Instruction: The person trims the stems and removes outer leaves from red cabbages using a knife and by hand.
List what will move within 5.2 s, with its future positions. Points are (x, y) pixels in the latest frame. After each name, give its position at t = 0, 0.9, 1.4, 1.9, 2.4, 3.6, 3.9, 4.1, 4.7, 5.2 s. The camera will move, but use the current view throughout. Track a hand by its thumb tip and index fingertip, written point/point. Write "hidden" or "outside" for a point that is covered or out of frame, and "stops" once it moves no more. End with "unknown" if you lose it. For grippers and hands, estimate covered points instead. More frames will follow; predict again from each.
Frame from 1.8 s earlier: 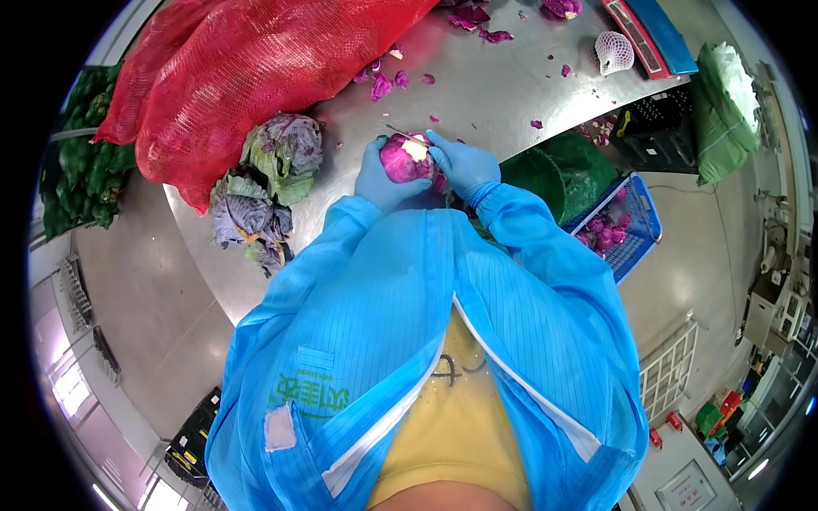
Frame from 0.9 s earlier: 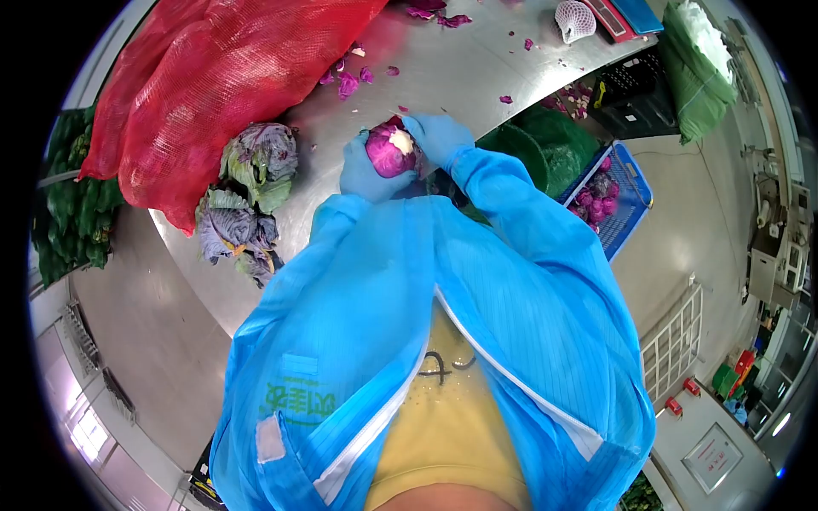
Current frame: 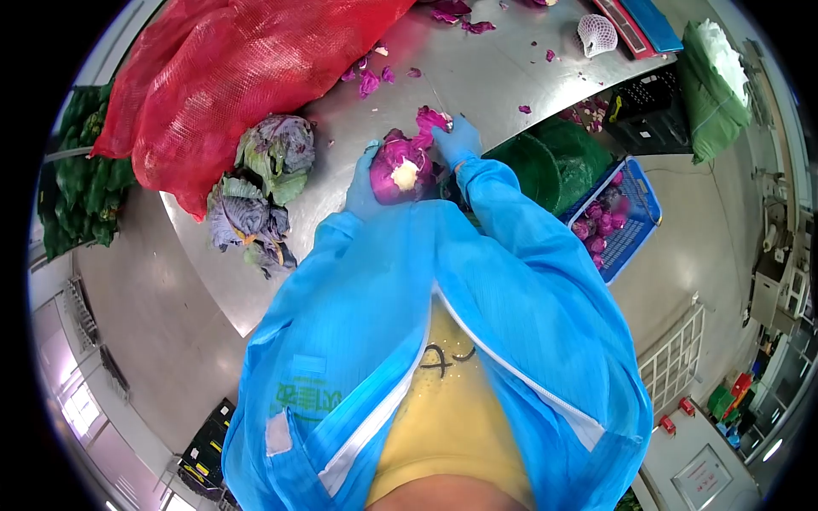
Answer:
trimmed red cabbage: (401, 172) (374, 170) (374, 167) (387, 160) (386, 157) (370, 183) (389, 161) (410, 153) (407, 161) (407, 162)
curved knife: hidden (396, 132) (372, 121) (469, 126) (402, 137) (426, 124) (485, 119) (513, 121) (434, 130) (430, 149)
torn purple cabbage leaf: (431, 124) (425, 176) (425, 176) (425, 176) (425, 176) hidden hidden hidden hidden hidden
large purple cabbage leaf: hidden hidden hidden hidden hidden (411, 160) (451, 154) (474, 150) hidden hidden
left hand: (381, 162)/(394, 140) (385, 200)/(349, 150) (383, 202)/(353, 147) (398, 187)/(358, 142) (409, 180)/(361, 143) (364, 175)/(350, 175) (361, 161)/(381, 157) (398, 159)/(397, 133) (405, 168)/(397, 155) (415, 173)/(402, 149)
right hand: (432, 128)/(447, 125) (387, 158)/(382, 141) (389, 161)/(391, 146) (454, 158)/(463, 147) (398, 167)/(407, 146) (423, 150)/(432, 142) (475, 142)/(485, 141) (495, 142)/(508, 141) (431, 162)/(437, 143) (445, 166)/(448, 156)

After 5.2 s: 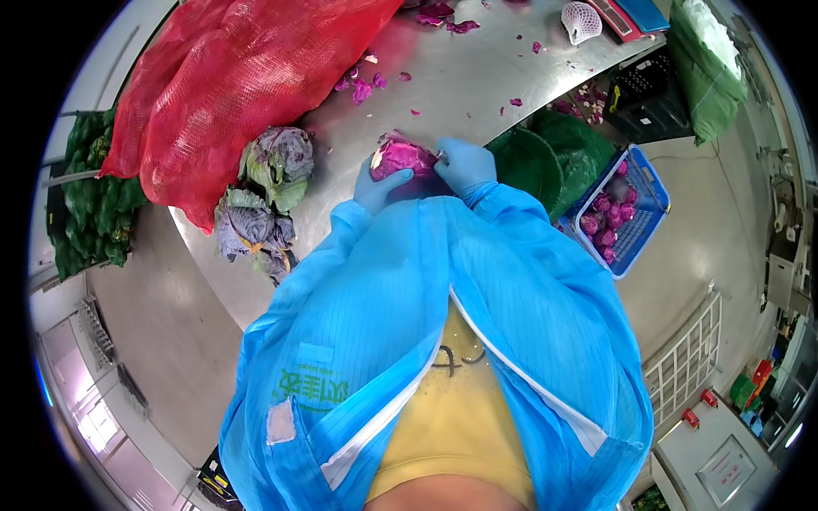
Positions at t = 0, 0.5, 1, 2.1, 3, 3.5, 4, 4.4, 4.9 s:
trimmed red cabbage: (401, 162) (415, 160) (413, 155) (428, 152) (396, 168) (394, 165) (395, 157) (398, 156) (389, 159)
curved knife: (423, 148) (485, 140) (420, 131) hidden (416, 135) (401, 126) (445, 116) (428, 135) (415, 132)
left hand: (409, 172)/(396, 151) (418, 190)/(403, 124) (424, 186)/(393, 128) (438, 181)/(401, 125) (398, 172)/(383, 142) (406, 199)/(375, 138) (410, 186)/(377, 131) (413, 186)/(380, 132) (399, 187)/(352, 145)
right hand: (439, 163)/(442, 154) (475, 145)/(485, 131) (435, 154)/(434, 130) (445, 120)/(448, 123) (419, 164)/(416, 145) (416, 165)/(416, 145) (440, 161)/(447, 153) (413, 150)/(417, 134) (411, 159)/(421, 135)

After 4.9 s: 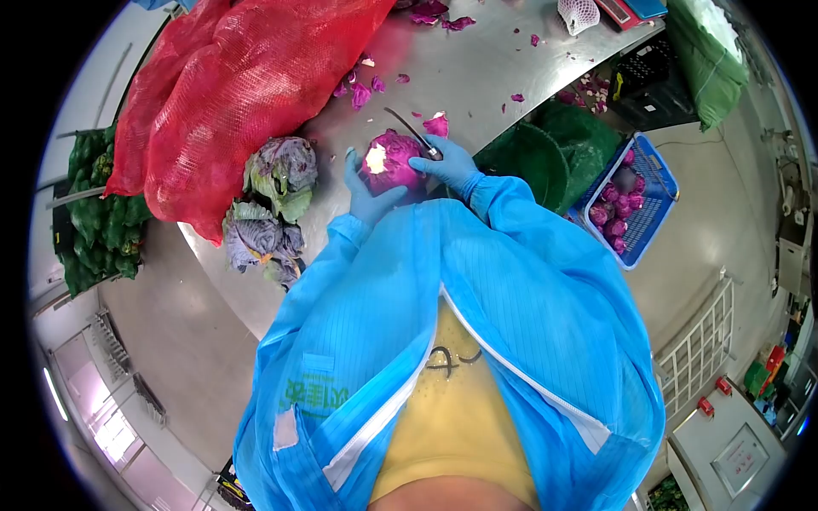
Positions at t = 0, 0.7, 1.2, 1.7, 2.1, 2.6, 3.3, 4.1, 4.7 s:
trimmed red cabbage: (392, 164) (386, 180) (379, 174) (386, 159) (397, 163) (405, 160) (413, 151) (400, 167) (387, 183)
curved knife: (417, 134) (396, 135) (410, 147) (459, 134) (404, 138) (407, 136) (410, 126) (411, 114) (434, 104)
left hand: (404, 191)/(354, 152) (394, 202)/(357, 156) (396, 182)/(355, 166) (399, 172)/(362, 149) (424, 185)/(372, 147) (429, 180)/(376, 144) (435, 175)/(382, 136) (418, 183)/(389, 154) (364, 181)/(383, 163)
right hand: (414, 162)/(423, 137) (402, 164)/(400, 149) (415, 165)/(417, 153) (447, 142)/(454, 125) (424, 153)/(421, 134) (426, 152)/(429, 133) (432, 138)/(433, 129) (413, 140)/(423, 129) (428, 134)/(442, 114)

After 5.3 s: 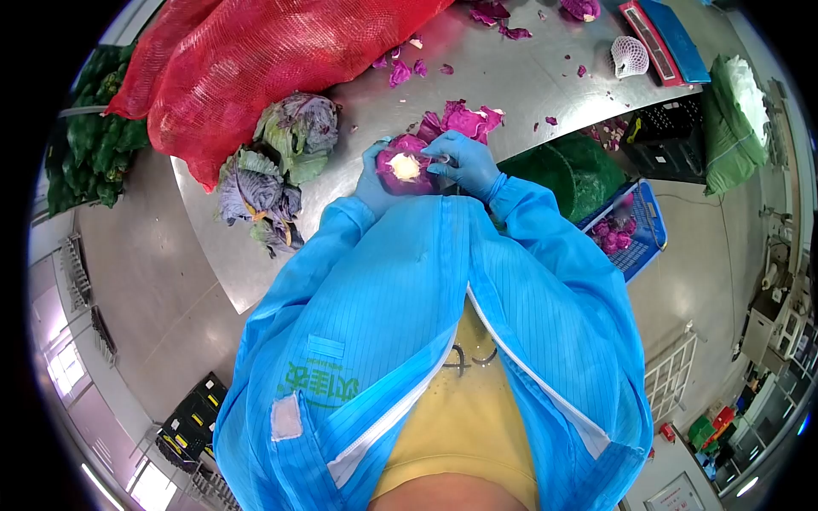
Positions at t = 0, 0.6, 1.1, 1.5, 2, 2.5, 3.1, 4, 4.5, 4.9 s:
trimmed red cabbage: (406, 167) (411, 164) (409, 160) (404, 157) (406, 156) (405, 156) (386, 158) (418, 149) (410, 149) (410, 145)
curved knife: (435, 156) (424, 130) (471, 135) (418, 154) (454, 141) (444, 134) (422, 145) (457, 132) (496, 131) (466, 104)
broad purple cabbage leaf: hidden hidden hidden hidden hidden hidden hidden (448, 142) (468, 144) (494, 126)
left hand: (403, 166)/(421, 150) (422, 196)/(392, 140) (420, 188)/(387, 136) (418, 189)/(384, 136) (417, 187)/(386, 134) (420, 187)/(381, 136) (397, 160)/(359, 155) (428, 175)/(387, 129) (389, 151)/(407, 138) (403, 163)/(390, 118)
right hand: (431, 170)/(427, 153) (438, 172)/(437, 155) (463, 164)/(467, 152) (427, 173)/(423, 145) (451, 168)/(456, 159) (434, 162)/(443, 150) (431, 163)/(436, 141) (454, 154)/(461, 147) (491, 135)/(496, 133) (449, 132)/(463, 114)

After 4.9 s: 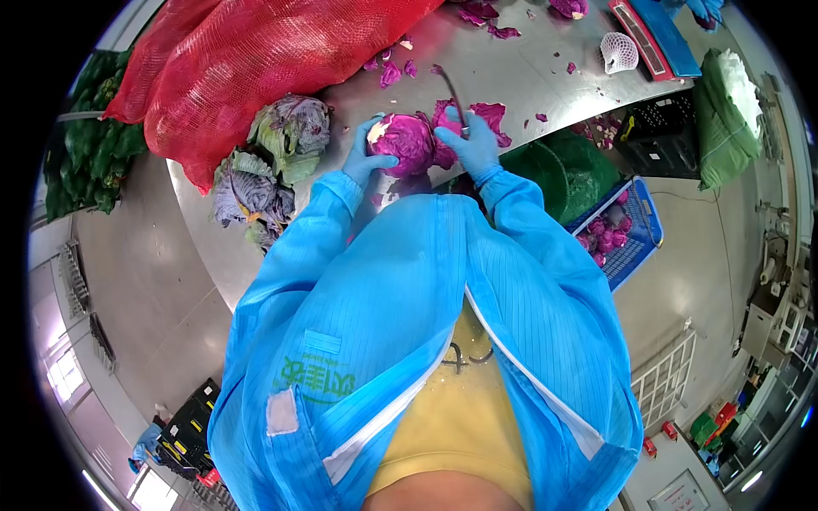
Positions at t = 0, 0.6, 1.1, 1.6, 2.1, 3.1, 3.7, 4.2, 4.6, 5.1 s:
trimmed red cabbage: (400, 144) (379, 158) (369, 154) (377, 148) (389, 148) (404, 143) (406, 140) (408, 141) (403, 150) (389, 161)
curved knife: (455, 102) (428, 131) (471, 106) (433, 130) (391, 131) (400, 120) (401, 113) (420, 110) (419, 128) (449, 122)
left hand: (393, 162)/(381, 118) (373, 149)/(360, 153) (336, 152)/(366, 142) (383, 158)/(357, 126) (409, 171)/(364, 126) (419, 165)/(374, 120) (421, 168)/(381, 122) (420, 160)/(381, 119) (415, 177)/(381, 123) (403, 188)/(368, 138)
right hand: (439, 130)/(453, 112) (419, 143)/(422, 137) (453, 136)/(465, 119) (430, 140)/(439, 122) (407, 151)/(411, 124) (418, 144)/(426, 122) (424, 136)/(427, 115) (430, 128)/(435, 118) (410, 135)/(420, 118) (439, 127)/(453, 113)

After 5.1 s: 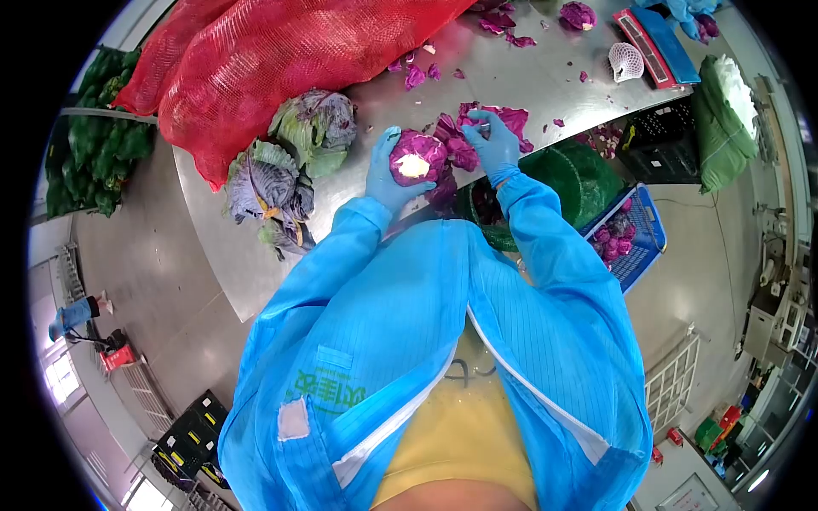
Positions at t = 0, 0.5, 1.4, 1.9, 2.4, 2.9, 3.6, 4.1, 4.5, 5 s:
trimmed red cabbage: (418, 158) (406, 156) (403, 150) (409, 145) (411, 146) (410, 143) stops
curved knife: (476, 124) (421, 133) (418, 118) (446, 135) (442, 107) (447, 139) (405, 137) (442, 110) (443, 139) (486, 127)
left hand: (431, 186)/(398, 134) (423, 186)/(389, 133) (417, 182)/(391, 125) (426, 172)/(394, 121) (427, 172)/(398, 119) (428, 169)/(394, 120) (428, 163)/(395, 118) (422, 157)/(389, 117) stops
right hand: (467, 127)/(479, 115) (432, 162)/(430, 138) (425, 160)/(431, 145) (437, 146)/(445, 128) (430, 148)/(436, 136) (432, 151)/(447, 131) (434, 149)/(436, 133) (425, 151)/(447, 117) (435, 145)/(441, 133) (469, 131)/(487, 119)

